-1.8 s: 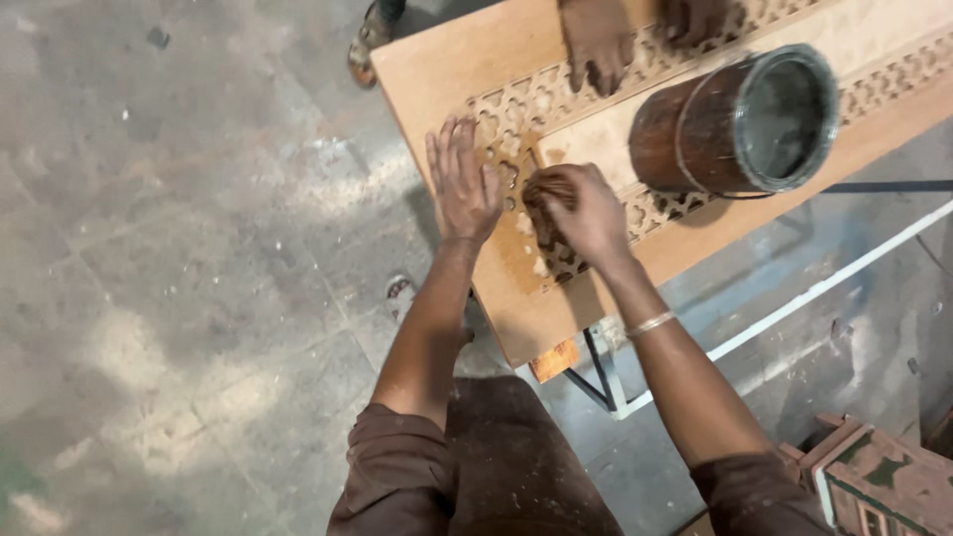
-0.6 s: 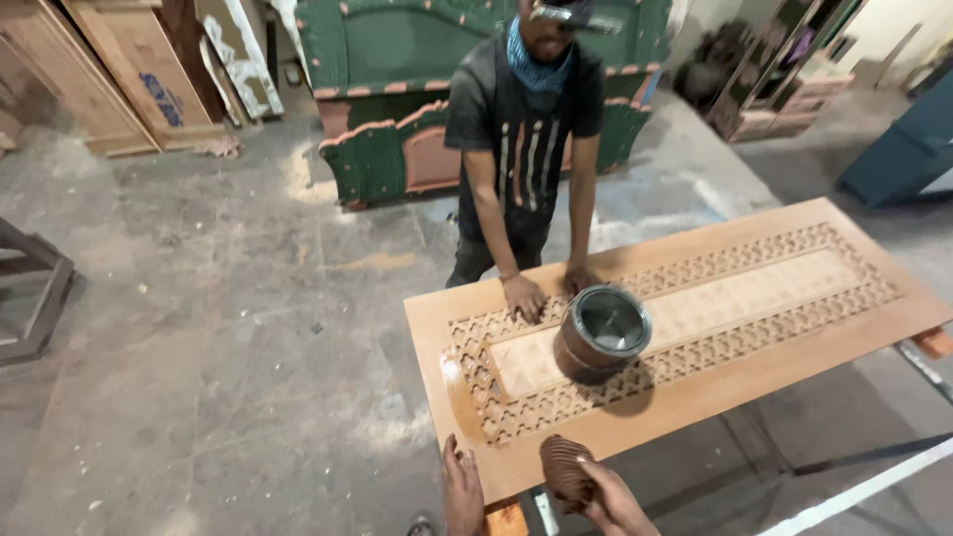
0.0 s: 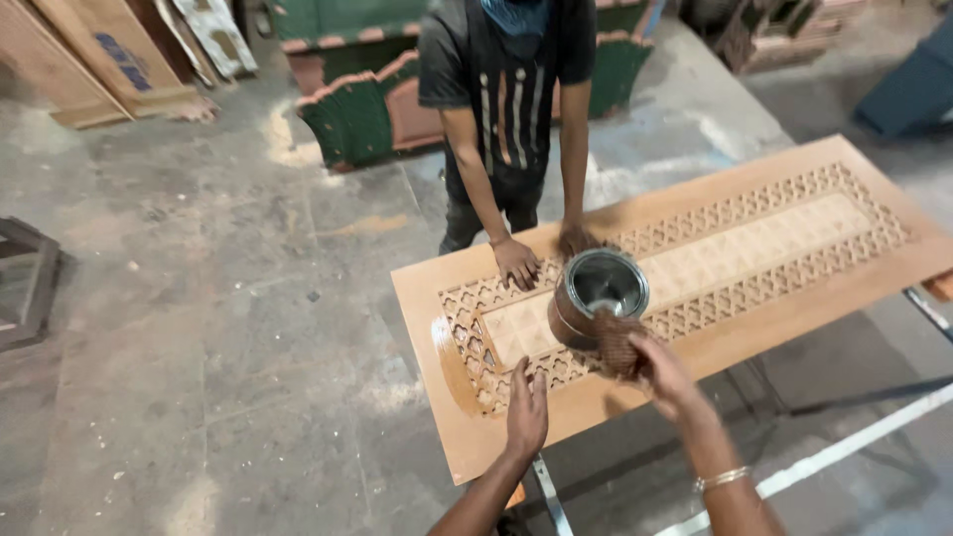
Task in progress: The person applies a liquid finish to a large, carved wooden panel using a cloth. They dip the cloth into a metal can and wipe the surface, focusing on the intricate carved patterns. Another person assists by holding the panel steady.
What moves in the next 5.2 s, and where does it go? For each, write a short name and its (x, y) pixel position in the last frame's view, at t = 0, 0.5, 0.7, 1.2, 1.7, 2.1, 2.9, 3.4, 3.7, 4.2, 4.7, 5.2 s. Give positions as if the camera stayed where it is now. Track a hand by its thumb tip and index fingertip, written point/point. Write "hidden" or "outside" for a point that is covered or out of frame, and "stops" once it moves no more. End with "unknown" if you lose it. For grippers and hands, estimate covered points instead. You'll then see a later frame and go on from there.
brown striped cloth: (616, 342) (609, 330) (623, 325) (610, 312) (616, 292) (607, 292) (605, 324) (601, 311) (595, 309) (597, 301) (603, 305) (619, 305)
left hand: (541, 376)/(526, 358) (555, 385)/(542, 366) (548, 384)/(537, 368) (561, 392)/(550, 381) (576, 388)/(579, 363) (542, 382)/(535, 369) (507, 356)/(499, 337) (518, 378)/(546, 376) (523, 393)/(549, 392) (480, 332)/(498, 329) (546, 396)/(545, 402) (540, 396)/(541, 398)
right hand: (635, 338)/(622, 327) (616, 327)/(616, 328) (629, 315)/(612, 299) (615, 304)/(609, 300) (614, 279)/(599, 277) (602, 304)/(604, 291) (618, 336)/(613, 329) (610, 319)/(604, 312) (604, 316)/(595, 306) (603, 319)/(592, 305) (610, 315)/(598, 294) (610, 316)/(612, 301)

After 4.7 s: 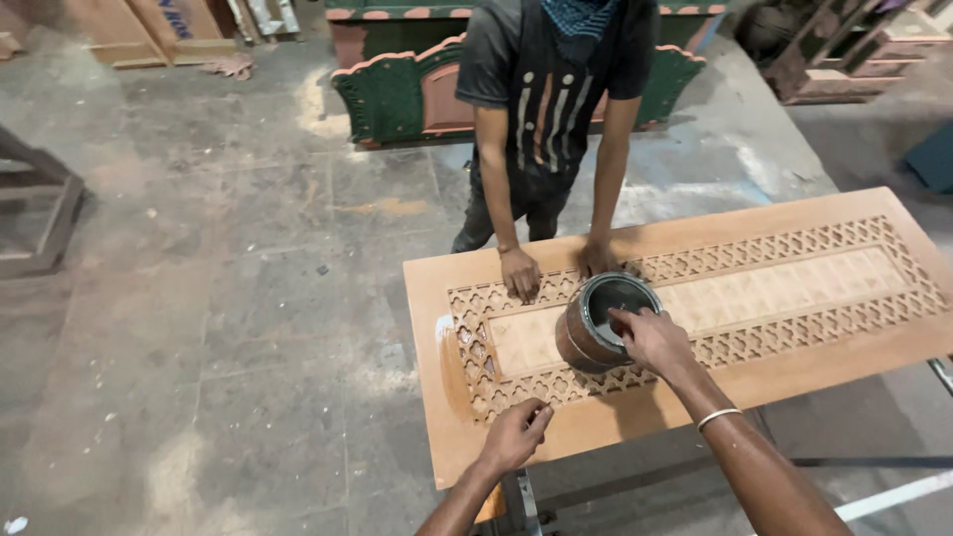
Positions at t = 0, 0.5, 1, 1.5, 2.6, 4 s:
left hand: (550, 410)/(548, 416) (544, 409)/(544, 411) (547, 413)/(547, 414) (547, 414)/(548, 417) (468, 359)/(459, 331) (519, 428)/(519, 404)
right hand: (626, 334)/(615, 311) (625, 336)/(629, 320) (626, 323)/(629, 317) (617, 339)/(614, 334) (613, 324)/(615, 315) (617, 338)/(614, 328)

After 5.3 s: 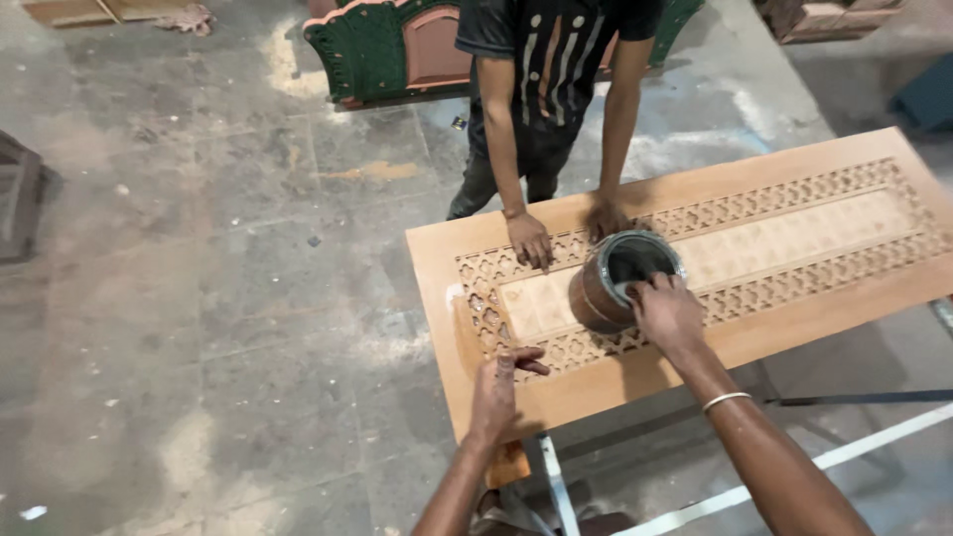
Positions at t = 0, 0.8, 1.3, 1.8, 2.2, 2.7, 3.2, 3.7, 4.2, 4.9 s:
brown striped cloth: (637, 295) (630, 292) (648, 297) (667, 329) (653, 362) (600, 376) (505, 335) (478, 323) stops
left hand: (506, 353)/(541, 350) (519, 387)/(533, 379) (540, 343)/(545, 339) (562, 392)/(566, 399) (558, 387)/(567, 394) (480, 369)/(496, 370) (433, 316)/(419, 300) stops
right hand: (630, 302)/(630, 290) (630, 310)/(624, 296) (638, 318)/(635, 303) (690, 314)/(687, 305) (677, 349)/(664, 337) (609, 357)/(589, 350) (511, 348)/(499, 323) (492, 335)/(469, 317) (496, 331)/(474, 313) (496, 339)/(466, 315)

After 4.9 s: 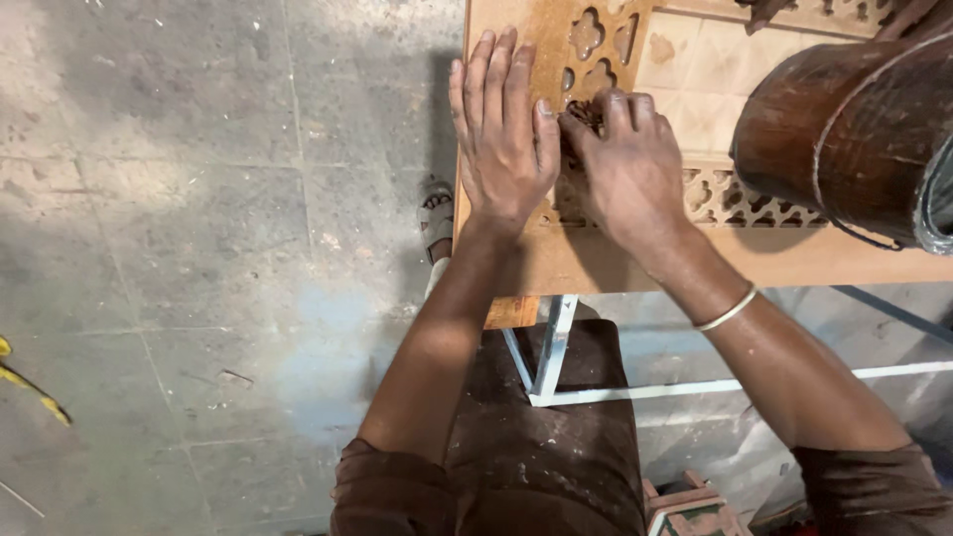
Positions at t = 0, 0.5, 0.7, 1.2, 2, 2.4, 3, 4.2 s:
brown striped cloth: (582, 125) (598, 153) (580, 160) (573, 152) (577, 157) (571, 191) (568, 183) (580, 160)
left hand: (536, 102)/(520, 43) (535, 103)/(519, 45) (536, 101)/(522, 44) (532, 98)/(517, 40) (520, 100)/(489, 44) (525, 115)/(502, 46) (535, 115)/(514, 48) (513, 109)/(484, 40)
right hand: (600, 180)/(575, 113) (613, 182)/(606, 116) (622, 192)/(569, 149) (603, 170)/(580, 118) (575, 171)/(570, 151) (570, 202)/(574, 172) (581, 201)/(571, 169) (593, 176)/(589, 128)

